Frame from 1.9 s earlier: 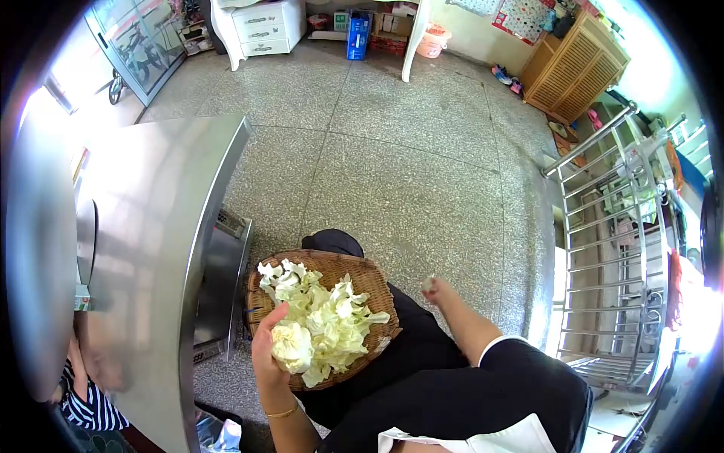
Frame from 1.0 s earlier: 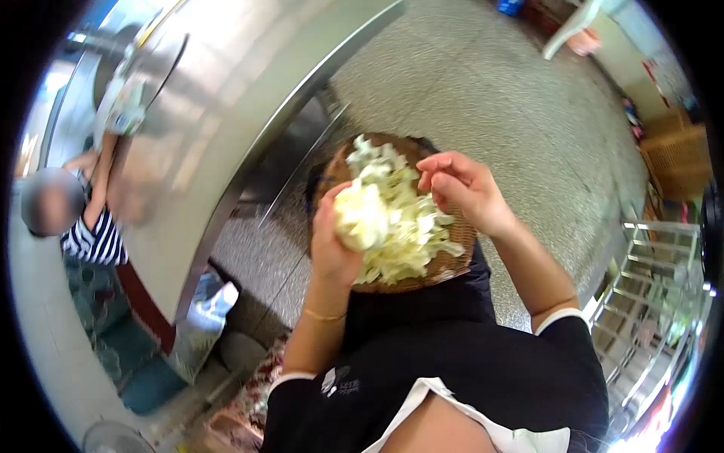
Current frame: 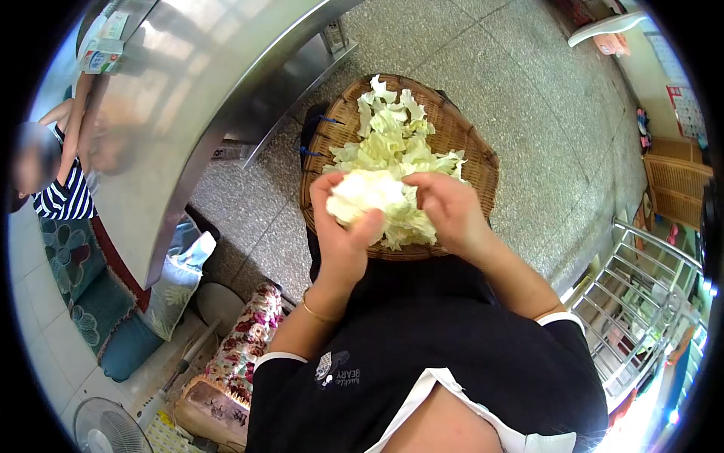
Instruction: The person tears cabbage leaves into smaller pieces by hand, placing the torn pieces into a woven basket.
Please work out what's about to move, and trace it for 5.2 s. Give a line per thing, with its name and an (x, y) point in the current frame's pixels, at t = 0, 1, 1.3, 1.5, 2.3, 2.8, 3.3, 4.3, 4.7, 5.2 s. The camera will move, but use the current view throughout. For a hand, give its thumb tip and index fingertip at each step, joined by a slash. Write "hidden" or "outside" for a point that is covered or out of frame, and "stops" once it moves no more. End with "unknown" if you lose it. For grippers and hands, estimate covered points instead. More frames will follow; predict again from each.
small pale cabbage head: (366, 198) (373, 193) (379, 183) (375, 184) hidden hidden hidden hidden hidden (365, 186)
pale cabbage leaf: hidden hidden hidden hidden (422, 163) (392, 162) (394, 175) (413, 183) (404, 229) hidden
left hand: (384, 211)/(345, 170) (387, 199)/(368, 160) (375, 195)/(359, 157) (371, 202)/(354, 162) (416, 187)/(401, 182) (394, 169)/(399, 194) (396, 189)/(397, 212) (402, 195)/(392, 193) (407, 215)/(401, 226) (333, 152)/(363, 156)
right hand: (423, 201)/(407, 177) (415, 193)/(383, 161) (415, 173)/(396, 150) (419, 162)/(400, 148) (414, 173)/(422, 147) (415, 192)/(410, 181) (434, 197)/(424, 166) (410, 193)/(402, 180) (431, 206)/(423, 212) (427, 197)/(415, 169)

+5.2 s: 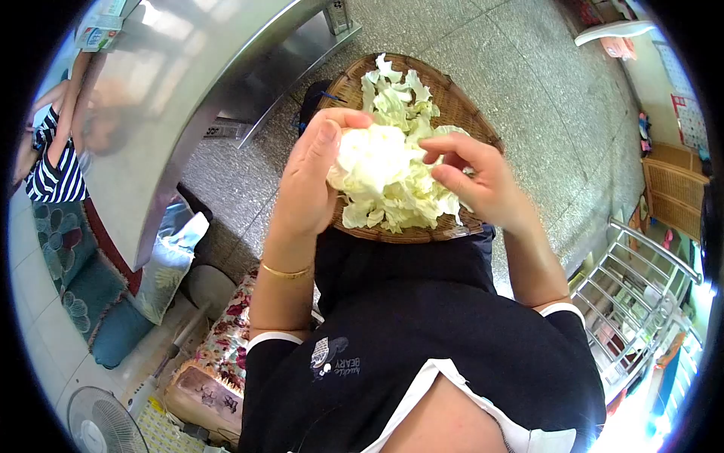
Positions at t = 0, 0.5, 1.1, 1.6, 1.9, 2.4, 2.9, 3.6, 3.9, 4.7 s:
small pale cabbage head: (371, 161) (388, 149) (406, 164) (419, 192) (436, 154) (434, 158) (432, 163) (460, 161) (476, 184) (485, 176)
pale cabbage leaf: hidden hidden hidden hidden hidden hidden hidden (387, 149) (357, 142) (331, 118)
left hand: (339, 122)/(370, 130) (403, 170)/(376, 111) (423, 193)/(389, 142) (424, 197)/(401, 172) (442, 209)/(433, 167) (436, 199)/(426, 161) (439, 218)/(403, 178) (360, 158)/(358, 136) (341, 138)/(333, 118) (335, 109)/(326, 98)
right hand: (434, 177)/(422, 148) (405, 175)/(403, 118) (428, 149)/(396, 130) (434, 145)/(401, 159) (463, 121)/(429, 123) (454, 138)/(436, 122) (451, 133)/(434, 127) (499, 127)/(460, 123) (514, 146)/(478, 149) (432, 161)/(442, 156)

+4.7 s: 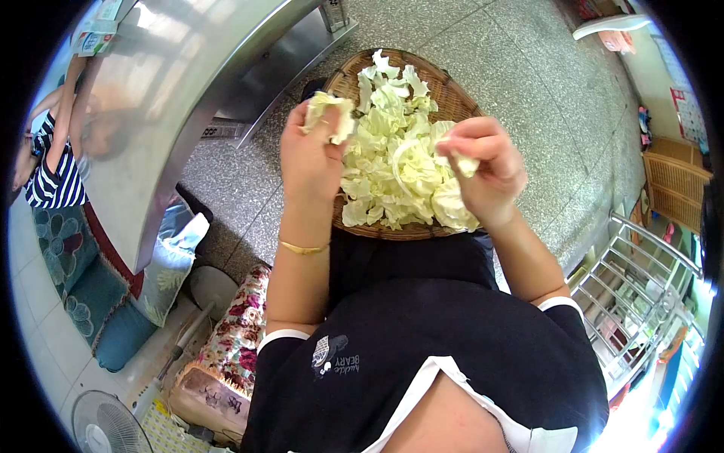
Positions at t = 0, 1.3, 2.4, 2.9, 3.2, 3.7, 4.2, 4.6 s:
small pale cabbage head: (455, 206) (455, 206) (455, 206) (467, 174) (470, 168) (442, 143) (421, 140) (370, 127)
pale cabbage leaf: (328, 116) (396, 146) (404, 156) hidden hidden hidden hidden hidden
left hand: (332, 106)/(322, 96) (387, 148)/(386, 145) (399, 155)/(399, 149) (380, 194)/(384, 176) (393, 198)/(396, 178) (450, 196)/(416, 112) (414, 178)/(391, 119) (368, 145)/(346, 113)
right hand: (431, 156)/(441, 151) (403, 145)/(400, 138) (409, 154)/(410, 149) (460, 176)/(448, 143) (471, 187)/(467, 141) (477, 126)/(433, 111) (419, 152)/(413, 110) (430, 162)/(429, 151)

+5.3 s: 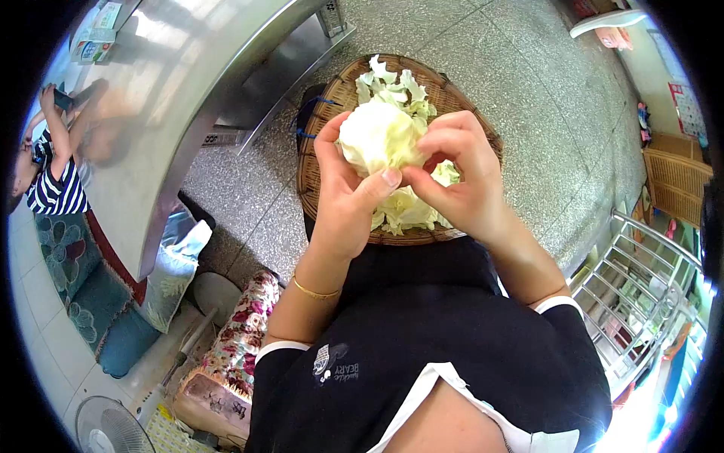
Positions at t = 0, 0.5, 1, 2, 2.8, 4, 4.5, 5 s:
small pale cabbage head: (381, 138) (373, 133) (384, 141) (399, 176) (389, 180) (388, 210) (370, 198) (369, 191)
pale cabbage leaf: hidden hidden (434, 151) (441, 151) (429, 166) (423, 141) (415, 183) (420, 173)
left hand: (391, 166)/(355, 113) (401, 159)/(339, 112) (406, 167)/(371, 110) (390, 182)/(396, 121) (352, 133)/(391, 139) (405, 170)/(410, 157) (402, 206)/(392, 192) (404, 191)/(400, 178)
right hand: (402, 173)/(418, 149) (422, 169)/(421, 158) (449, 143)/(434, 121) (415, 168)/(429, 155) (400, 216)/(409, 153) (438, 157)/(441, 134) (439, 179)/(423, 139) (422, 174)/(420, 160)

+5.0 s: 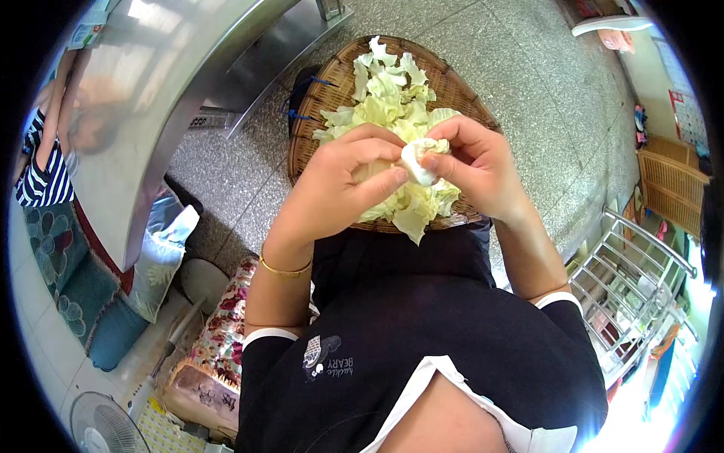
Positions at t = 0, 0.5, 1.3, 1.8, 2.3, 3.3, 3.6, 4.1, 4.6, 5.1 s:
small pale cabbage head: (369, 174) hidden hidden hidden hidden hidden hidden (323, 179) (374, 124) (411, 163)
pale cabbage leaf: (422, 159) (421, 192) (415, 142) (405, 151) (415, 164) (415, 161) (422, 164) hidden hidden hidden
left hand: (405, 176)/(400, 162) (396, 203)/(395, 195) (402, 160)/(399, 160) (394, 163)/(383, 155) (413, 171)/(400, 169) (407, 166)/(395, 164) (412, 168)/(400, 163) (335, 140)/(354, 128) (367, 129)/(362, 90) (421, 178)/(403, 120)
right hand: (425, 159)/(422, 145) (420, 195)/(417, 191) (409, 169)/(416, 136) (422, 159)/(414, 148) (425, 166)/(422, 159) (428, 169)/(407, 152) (436, 158)/(430, 143) (440, 147)/(431, 135) (389, 153)/(392, 106) (416, 148)/(398, 146)

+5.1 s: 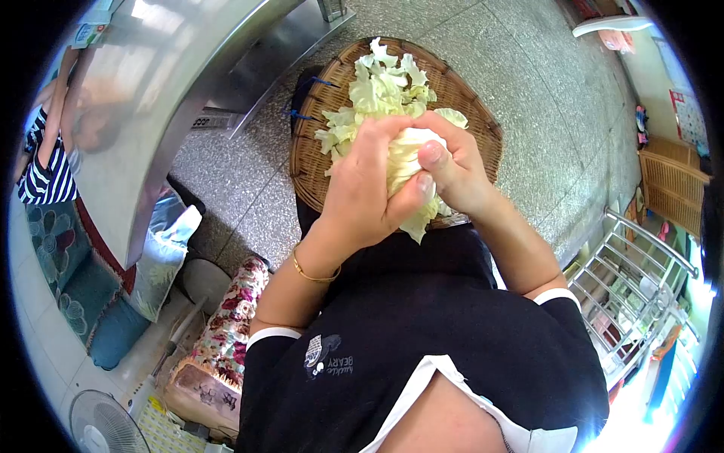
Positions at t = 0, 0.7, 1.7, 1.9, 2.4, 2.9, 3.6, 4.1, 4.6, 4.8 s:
small pale cabbage head: (413, 161) (394, 125) (372, 128) (342, 130) (384, 153) (349, 158) (380, 139) (443, 123) (392, 132) (396, 137)
pale cabbage leaf: hidden hidden (467, 105) (474, 115) (443, 137) hidden hidden hidden hidden hidden
left hand: (422, 175)/(404, 119) (394, 148)/(376, 91) (347, 136)/(354, 84) (287, 114)/(331, 86) (420, 149)/(418, 144) (384, 170)/(358, 130) (402, 128)/(372, 122) (301, 90)/(336, 92) (380, 142)/(371, 100) (375, 148)/(384, 120)
right hand: (417, 145)/(400, 144) (406, 135)/(401, 107) (469, 101)/(455, 79) (466, 123)/(464, 90) (438, 140)/(436, 121) (481, 147)/(468, 129) (390, 154)/(373, 112) (495, 137)/(428, 85) (393, 161)/(387, 133) (401, 161)/(394, 150)

